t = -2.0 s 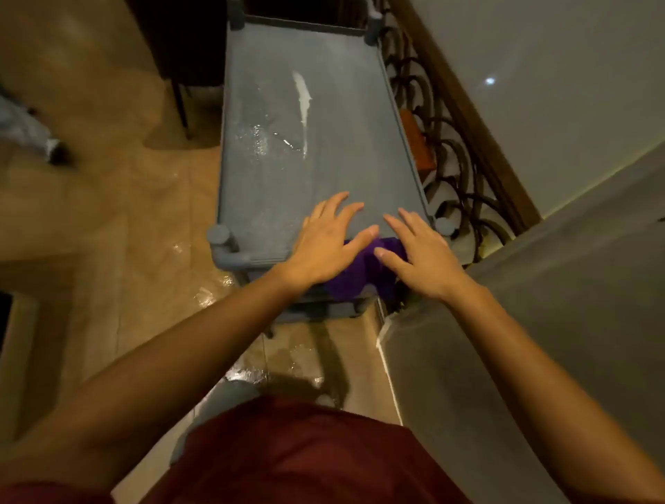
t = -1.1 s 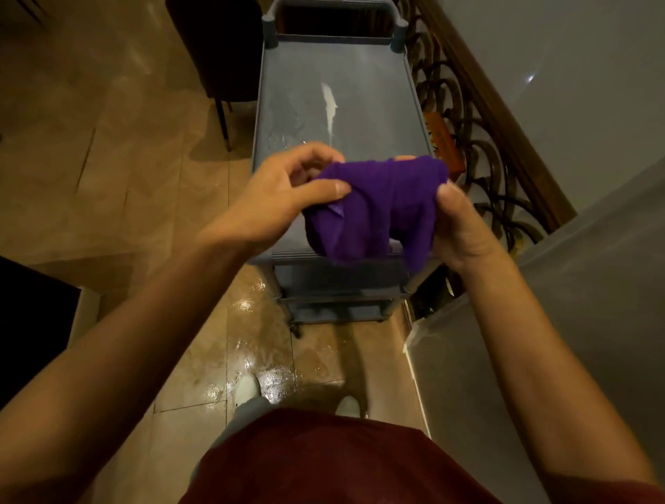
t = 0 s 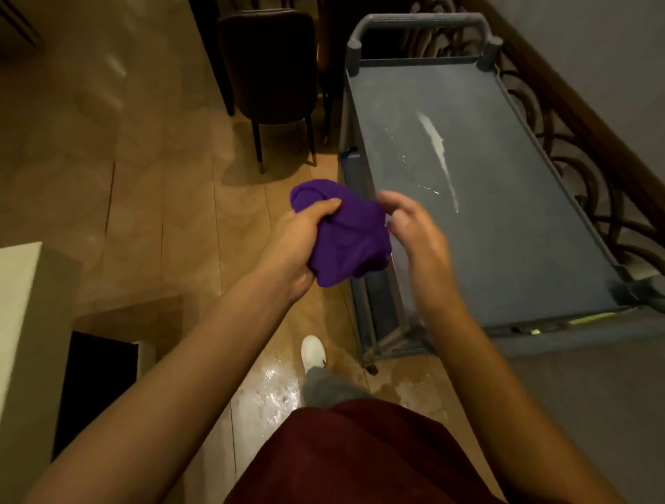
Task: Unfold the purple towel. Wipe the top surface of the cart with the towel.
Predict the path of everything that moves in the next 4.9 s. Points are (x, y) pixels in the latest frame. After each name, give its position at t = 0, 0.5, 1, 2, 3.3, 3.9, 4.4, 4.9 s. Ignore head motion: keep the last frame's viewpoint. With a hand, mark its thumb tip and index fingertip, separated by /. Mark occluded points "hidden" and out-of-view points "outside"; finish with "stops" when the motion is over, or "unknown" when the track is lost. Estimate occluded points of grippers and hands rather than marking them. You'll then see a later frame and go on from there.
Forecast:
purple towel: (345, 234) (345, 142) (359, 103) (511, 234) (436, 127) (411, 85) (400, 77) (376, 101)
left hand: (343, 204)/(335, 202) (326, 138)/(335, 143) (375, 88)/(378, 91) (462, 118)/(477, 114) (367, 100)/(394, 83) (349, 99)/(373, 79) (358, 92)/(363, 78) (345, 112)/(362, 80)
right hand: (385, 218)/(378, 198) (363, 131)/(377, 128) (379, 83)/(406, 87) (508, 224)/(536, 238) (427, 125)/(447, 127) (404, 87)/(417, 84) (393, 78)/(400, 76) (360, 93)/(368, 92)

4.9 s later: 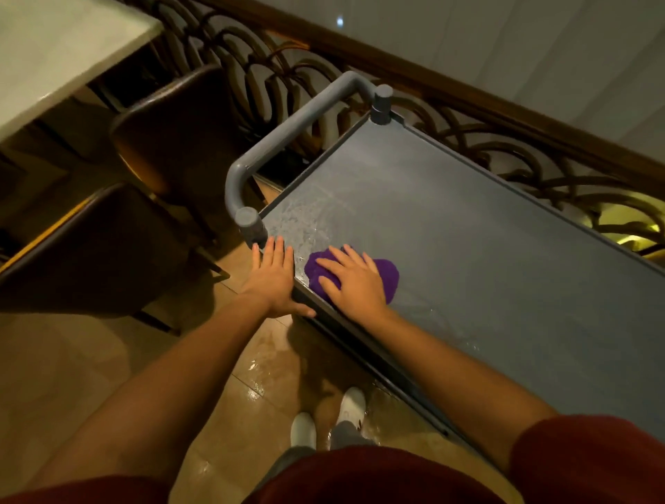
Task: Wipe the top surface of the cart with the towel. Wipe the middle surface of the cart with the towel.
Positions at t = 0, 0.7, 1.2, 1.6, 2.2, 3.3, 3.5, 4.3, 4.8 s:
purple towel: (348, 273) (421, 318) (527, 381) (638, 456) (491, 318) (468, 438) outside (414, 443) (421, 390)
left hand: (317, 310)/(291, 242) (356, 321)/(326, 267) (425, 349)/(417, 307) (448, 371)/(430, 325) (418, 377)/(383, 301) (479, 405)/(466, 394) (470, 491)/(466, 479) (418, 431)/(421, 427) (421, 394)/(426, 375)
right hand: (320, 276)/(318, 259) (398, 331)/(400, 312) (512, 396)/(533, 366) (620, 471)/(651, 446) (471, 319)/(488, 291) (448, 443)/(485, 397) outside/(488, 455) (425, 441)/(429, 431) (440, 397)/(468, 391)

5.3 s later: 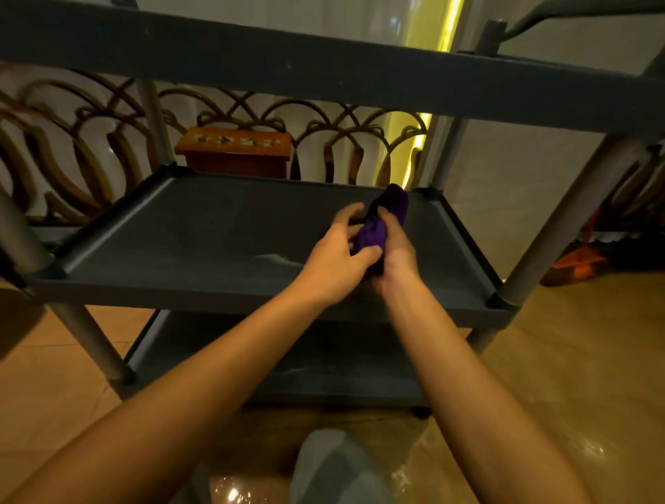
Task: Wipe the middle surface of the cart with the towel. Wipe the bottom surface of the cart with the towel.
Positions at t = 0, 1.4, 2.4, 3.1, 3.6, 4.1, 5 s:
purple towel: (378, 229) (247, 241) (291, 277) (425, 277) (354, 271) (344, 291) (335, 359)
left hand: (379, 250)/(368, 204) (142, 266)/(113, 245) (132, 261)/(106, 250) (237, 265)/(218, 259) (281, 265)/(266, 258) (281, 311)/(277, 280) (230, 373)/(220, 352)
right hand: (372, 211)/(367, 224) (247, 231)/(243, 217) (303, 286)/(283, 276) (433, 287)/(422, 270) (366, 281)/(354, 260) (363, 310)/(357, 275) (339, 360)/(343, 344)

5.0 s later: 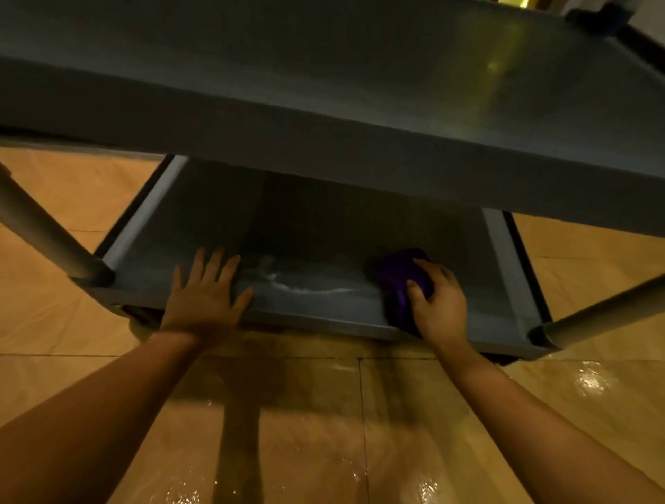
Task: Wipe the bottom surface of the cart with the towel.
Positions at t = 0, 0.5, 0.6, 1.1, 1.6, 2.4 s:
purple towel: (402, 283) (466, 282) (465, 280) (310, 238) (218, 216) (231, 279)
left hand: (248, 286)/(234, 255) (231, 286)/(206, 262) (230, 287)/(202, 257) (210, 291)/(190, 260) (187, 291)/(150, 262) (172, 306)/(130, 271)
right hand: (411, 284)/(417, 262) (460, 283)/(487, 265) (464, 276)/(484, 258) (314, 245)/(312, 223) (222, 234)/(221, 209) (251, 275)/(232, 282)

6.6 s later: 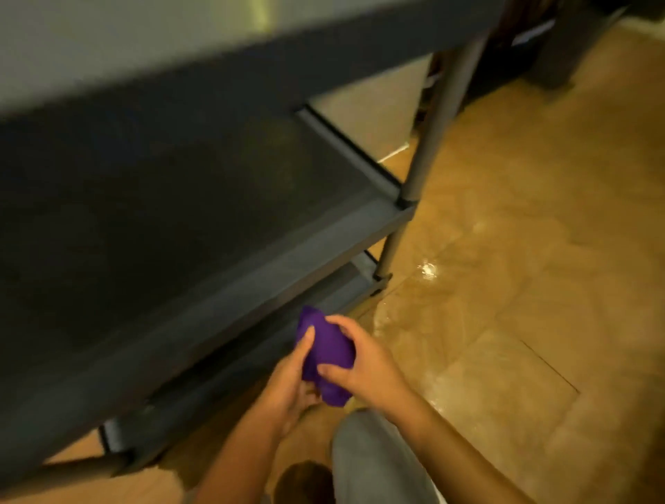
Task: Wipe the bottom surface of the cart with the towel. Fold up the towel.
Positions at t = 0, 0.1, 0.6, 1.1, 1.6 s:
purple towel: (326, 353) (349, 361) hidden hidden outside
left hand: (315, 335)/(327, 346) (350, 346)/(353, 338) unknown
right hand: (319, 373)/(323, 324) (349, 373)/(356, 327) unknown

